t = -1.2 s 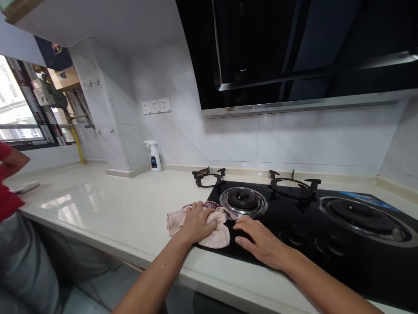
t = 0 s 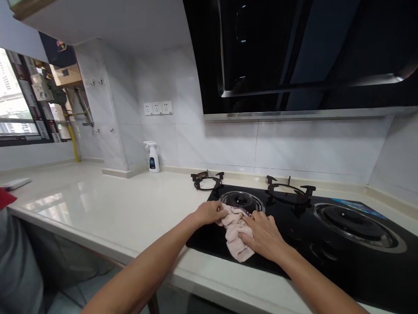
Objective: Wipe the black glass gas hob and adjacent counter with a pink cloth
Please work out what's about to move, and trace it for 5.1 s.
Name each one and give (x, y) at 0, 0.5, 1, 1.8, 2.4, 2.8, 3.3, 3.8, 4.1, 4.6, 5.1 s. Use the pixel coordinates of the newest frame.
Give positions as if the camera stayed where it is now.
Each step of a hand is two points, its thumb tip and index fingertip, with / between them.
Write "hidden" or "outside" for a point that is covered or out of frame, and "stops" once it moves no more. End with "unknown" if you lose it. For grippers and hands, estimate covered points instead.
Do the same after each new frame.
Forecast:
pink cloth with purple trim: (238, 232) (239, 235) (198, 245) (268, 259) (207, 243) (193, 237) (195, 239) (196, 238) (206, 223) (209, 219) (198, 242)
left hand: (226, 215)/(222, 215) (224, 213)/(220, 215) (214, 203)/(213, 203) (218, 207)/(217, 210) (213, 199)/(213, 205) (209, 199)/(208, 203) (210, 199)/(208, 206) (209, 200)/(208, 207) (207, 198)/(208, 199) (210, 200)/(211, 202) (205, 198)/(205, 202)
right hand: (241, 234)/(243, 223) (243, 238)/(241, 219) (193, 247)/(201, 215) (276, 273)/(275, 251) (202, 243)/(209, 220) (188, 232)/(191, 210) (190, 231)/(194, 213) (192, 232)/(195, 216) (207, 216)/(206, 208) (208, 217)/(213, 206) (195, 241)/(189, 227)

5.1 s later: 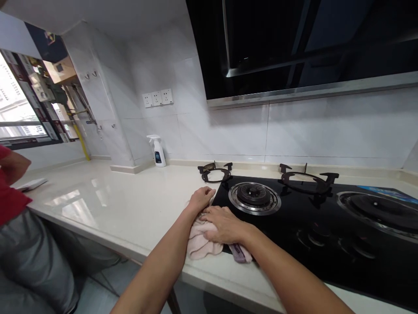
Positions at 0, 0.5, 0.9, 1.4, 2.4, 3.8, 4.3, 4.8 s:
pink cloth with purple trim: (209, 237) (224, 210) (220, 212) (206, 195) (216, 225) (211, 244) (227, 226) (211, 239)
left hand: (214, 190)/(214, 194) (227, 201)/(222, 191) (226, 207)/(224, 193) (203, 194)/(202, 192) (214, 184)/(212, 191) (211, 185)/(210, 191) (213, 188)/(212, 192) (217, 195)/(215, 197)
right hand: (206, 236)/(199, 221) (228, 205)/(226, 193) (223, 196)/(220, 193) (218, 200)/(215, 200) (209, 215)/(213, 205) (206, 241)/(205, 232) (220, 222)/(220, 215) (209, 237)/(208, 226)

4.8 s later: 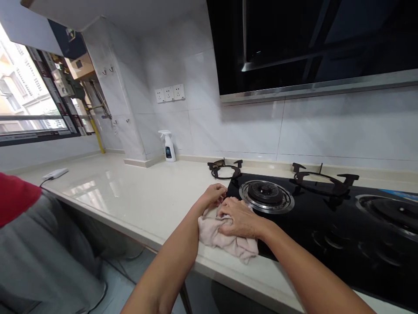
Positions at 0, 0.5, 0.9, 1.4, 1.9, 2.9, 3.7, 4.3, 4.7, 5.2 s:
pink cloth with purple trim: (223, 233) (241, 216) (241, 216) (242, 215) (241, 216) (235, 208) (226, 197) (224, 195) (221, 195) (222, 214)
left hand: (228, 190)/(226, 193) (232, 190)/(231, 194) (234, 194)/(233, 196) (238, 194)/(235, 197) (236, 201)/(234, 201) (235, 197)/(230, 190) (218, 194)/(223, 183) (229, 196)/(227, 189) (224, 197)/(222, 191) (232, 204)/(229, 204)
right hand: (222, 230)/(220, 220) (235, 204)/(238, 198) (234, 204)/(239, 195) (235, 204)/(239, 196) (234, 207)/(237, 192) (245, 197)/(245, 194) (235, 196)/(234, 192) (242, 192)/(242, 189) (242, 192)/(243, 190) (240, 193)/(239, 191)

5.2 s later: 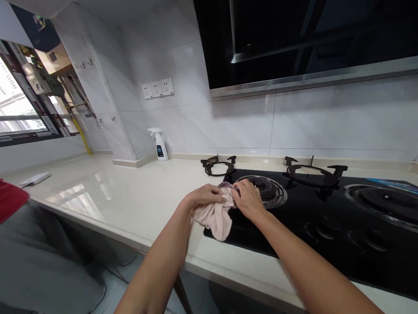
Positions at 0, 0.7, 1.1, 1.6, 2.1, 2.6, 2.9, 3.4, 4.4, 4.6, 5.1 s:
pink cloth with purple trim: (216, 212) (221, 210) (226, 212) (218, 210) (227, 198) (211, 241) (232, 205) (226, 236) (276, 221) (277, 215) (274, 242)
left hand: (225, 202)/(223, 201) (231, 192)/(225, 196) (233, 193)/(233, 193) (216, 176)/(214, 179) (222, 182)/(221, 185) (221, 182)/(220, 184) (221, 182)/(219, 186) (221, 184)/(219, 186) (224, 187)/(222, 189) stops
right hand: (233, 190)/(233, 188) (231, 188)/(232, 190) (233, 188)/(232, 188) (210, 220)/(210, 206) (226, 202)/(228, 194) (212, 255)/(212, 236) (229, 207)/(235, 202) (223, 235)/(222, 225) (272, 215)/(279, 213) (275, 209)/(284, 206) (272, 243)/(267, 227)

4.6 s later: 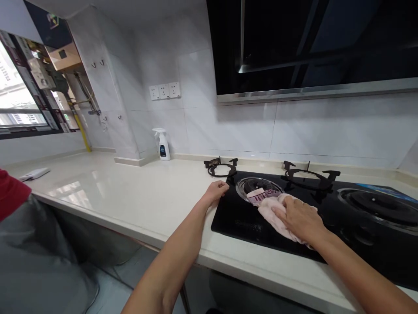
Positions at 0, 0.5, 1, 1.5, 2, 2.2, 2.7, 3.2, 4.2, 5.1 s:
pink cloth with purple trim: (278, 214) (276, 236) (304, 247) (242, 223) (245, 214) (248, 213) (239, 203) (235, 203) (230, 208) (232, 210)
left hand: (229, 188)/(228, 189) (228, 190)/(228, 190) (232, 194)/(233, 195) (231, 194)/(232, 195) (245, 197)/(245, 189) (247, 214)/(248, 194) (226, 194)/(231, 190) (238, 191)/(236, 188) (233, 190)/(229, 193) (238, 193)/(234, 195)
right hand: (276, 208)/(284, 206) (275, 237)/(270, 224) (295, 251)/(294, 238) (237, 225)/(234, 213) (244, 207)/(245, 198) (251, 199)/(248, 197) (251, 202)/(248, 197) (246, 210)/(245, 208) (245, 219)/(241, 207) (245, 222)/(243, 212)

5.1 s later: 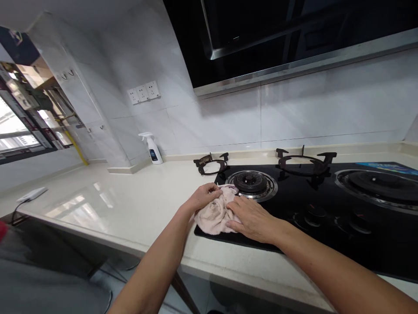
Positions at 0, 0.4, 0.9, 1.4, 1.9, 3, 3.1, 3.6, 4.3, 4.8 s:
pink cloth with purple trim: (216, 211) (216, 211) (216, 211) (216, 211) (216, 212) (215, 211) (215, 212) (215, 211) (219, 211) (227, 232)
left hand: (222, 192)/(220, 194) (222, 192)/(220, 194) (222, 192)/(220, 194) (222, 192)/(220, 194) (222, 192)/(220, 194) (223, 193)/(220, 194) (223, 192)/(220, 194) (223, 192)/(220, 194) (231, 197)/(230, 197) (245, 252)/(239, 217)
right hand: (228, 224)/(228, 213) (228, 224)/(228, 213) (228, 225)/(228, 213) (228, 225)/(229, 214) (228, 225)/(229, 214) (228, 225)/(229, 213) (228, 225)/(228, 213) (228, 224)/(228, 213) (234, 210)/(235, 203) (249, 247)/(245, 234)

